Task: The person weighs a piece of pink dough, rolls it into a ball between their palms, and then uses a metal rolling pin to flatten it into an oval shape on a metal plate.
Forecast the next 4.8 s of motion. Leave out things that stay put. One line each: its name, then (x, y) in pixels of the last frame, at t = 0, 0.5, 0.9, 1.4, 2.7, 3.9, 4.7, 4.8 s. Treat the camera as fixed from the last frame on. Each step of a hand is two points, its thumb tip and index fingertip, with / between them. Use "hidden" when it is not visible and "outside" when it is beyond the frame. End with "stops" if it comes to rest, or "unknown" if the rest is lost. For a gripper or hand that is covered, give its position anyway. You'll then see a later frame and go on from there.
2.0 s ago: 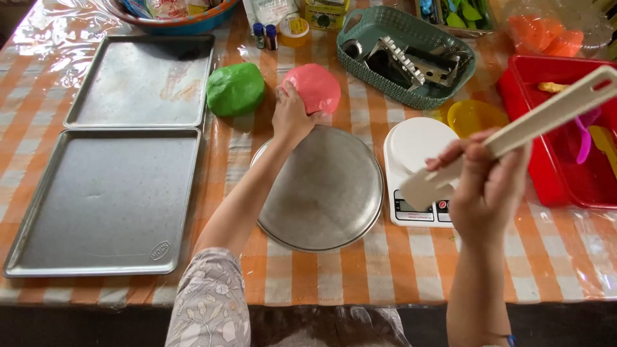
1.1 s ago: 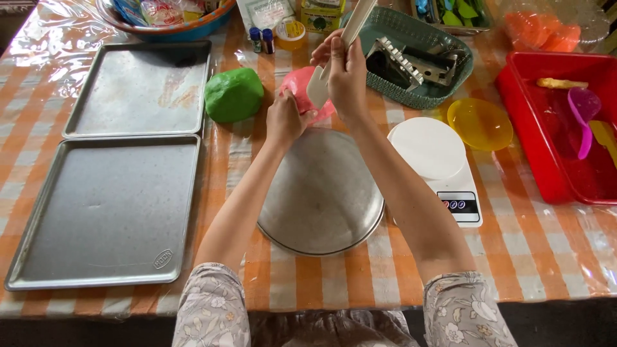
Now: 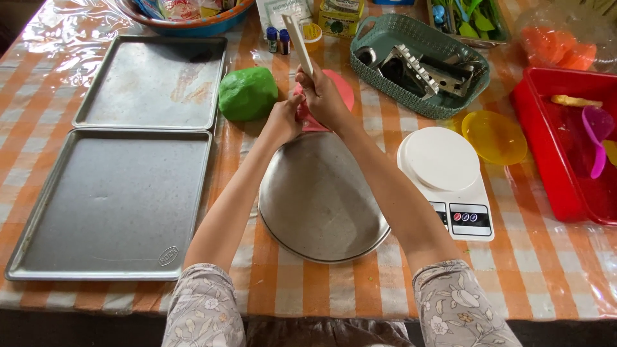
white plastic spatula: (307, 66) (335, 41) (310, 53) (325, 59) (318, 39) (510, 36) (547, 189) (544, 223)
small piece of pink dough: hidden hidden hidden (303, 118) (300, 118) (421, 124) (432, 148) (432, 148)
left hand: (301, 119)/(304, 111) (328, 125)/(296, 100) (312, 115)/(301, 116) (298, 121)/(301, 107) (303, 120)/(291, 117) (426, 139)/(425, 100) (364, 106)/(357, 104) (353, 105)/(342, 113)
right hand: (299, 76)/(300, 80) (327, 34)/(318, 55) (299, 50)/(304, 71) (314, 57)/(322, 83) (304, 25)/(298, 51) (503, 0)/(498, 38) (550, 201)/(538, 202) (557, 238)/(524, 216)

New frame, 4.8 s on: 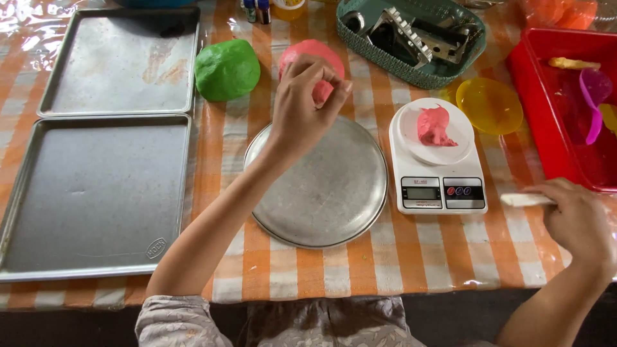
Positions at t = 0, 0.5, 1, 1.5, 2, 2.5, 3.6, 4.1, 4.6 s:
white plastic spatula: (550, 200) (521, 216) stops
small piece of pink dough: (435, 127) (438, 131) (364, 21) (278, 29) (276, 29) (319, 41) (431, 132) stops
left hand: (348, 83)/(336, 91) (446, 158)/(452, 102) (360, 13)/(360, 4) (250, 25)/(263, 7) (248, 19)/(266, 5) (317, 38)/(321, 21) (322, 33)/(309, 17) (296, 21)/(268, 49) (300, 19)/(271, 53)
right hand: (557, 211)/(525, 190) (528, 200)/(516, 181) (459, 206)/(449, 195) (485, 201)/(472, 192) (474, 206)/(471, 194) (480, 200)/(473, 194) (527, 212)/(507, 209) (522, 203)/(515, 202) (463, 203)/(479, 154)

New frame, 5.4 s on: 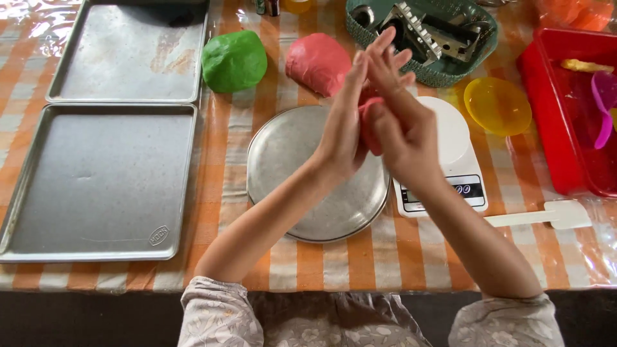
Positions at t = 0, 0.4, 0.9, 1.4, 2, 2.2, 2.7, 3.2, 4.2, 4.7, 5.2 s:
small piece of pink dough: (374, 125) (325, 90) (294, 61) (320, 99) (353, 126) (360, 142) (344, 162) (328, 183) (333, 124) (323, 171) (341, 145)
left hand: (364, 58)/(391, 28) (310, 45)/(328, 62) (261, 11)/(287, 27) (305, 41)/(358, 16) (336, 49)/(395, 57) (349, 52)/(378, 14) (342, 85)/(383, 35) (304, 48)/(347, 18) (315, 41)/(395, 34) (293, 31)/(371, 22) (298, 44)/(405, 57)
right hand: (376, 108)/(368, 54) (406, 95)/(419, 40) (397, 136)/(400, 108) (316, 119)/(303, 73) (361, 104)/(352, 34) (345, 132)/(328, 75) (326, 166)/(299, 97) (309, 193)/(282, 133) (298, 172)/(320, 83) (297, 166)/(274, 143) (350, 159)/(306, 96)

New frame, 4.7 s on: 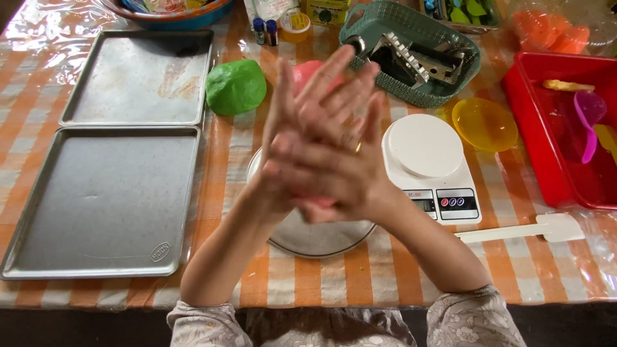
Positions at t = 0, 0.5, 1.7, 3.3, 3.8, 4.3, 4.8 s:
small piece of pink dough: (316, 188) (330, 163) (346, 184) (329, 160) (336, 165) (365, 189) (363, 137)
left hand: (287, 66)/(357, 56) (291, 79)/(385, 87) (300, 82)/(395, 84) (280, 68)/(381, 82) (288, 81)/(379, 83) (333, 119)/(410, 167) (301, 101)/(382, 77)
right hand: (293, 184)/(271, 164) (339, 177)/(299, 122) (315, 185)/(316, 94) (325, 172)/(305, 107) (334, 160)/(333, 74) (380, 214)/(386, 77) (385, 149)/(362, 61)

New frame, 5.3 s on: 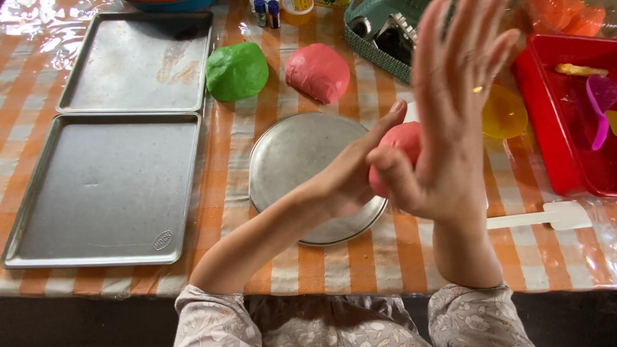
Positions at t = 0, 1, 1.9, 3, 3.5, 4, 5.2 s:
small piece of pink dough: (397, 158) (370, 152) (374, 167) hidden hidden (357, 151) (335, 160)
left hand: (392, 119)/(412, 140) (353, 136)/(408, 108) (365, 99)/(410, 117) (360, 96)/(412, 110) (307, 61)/(395, 88) (327, 61)/(414, 86) (344, 71)/(420, 89)
right hand: (364, 165)/(411, 29) (317, 207)/(318, 101) (349, 198)/(355, 66) (331, 133)/(355, 103) (333, 200)/(302, 154) (380, 156)/(343, 99) (306, 216)/(280, 202)

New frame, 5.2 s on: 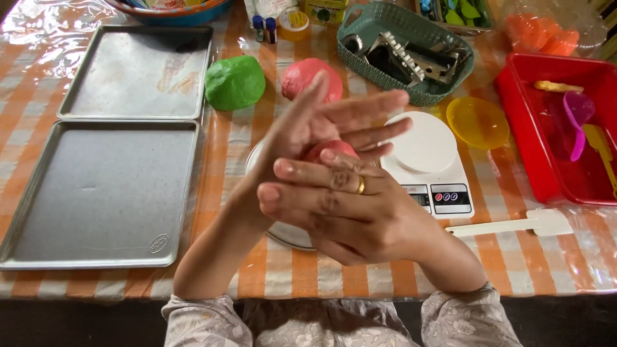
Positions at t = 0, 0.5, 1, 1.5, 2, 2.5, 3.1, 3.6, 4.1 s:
small piece of pink dough: (331, 162) (339, 191) (360, 150) (355, 189) (366, 158) (378, 153) (334, 163) (305, 169) (336, 169)
left hand: (337, 83)/(406, 99) (340, 106)/(394, 105) (325, 97)/(385, 105) (352, 96)/(403, 123) (372, 100)/(380, 133) (365, 117)/(398, 154) (358, 147)/(388, 114) (292, 60)/(386, 67) (299, 69)/(405, 95)
right hand: (304, 214)/(280, 201) (389, 151)/(397, 112) (389, 160)/(348, 106) (349, 208)/(352, 139) (370, 163)/(378, 68) (402, 159)/(364, 88) (354, 177)/(336, 144) (310, 183)/(292, 126) (327, 159)/(319, 105)

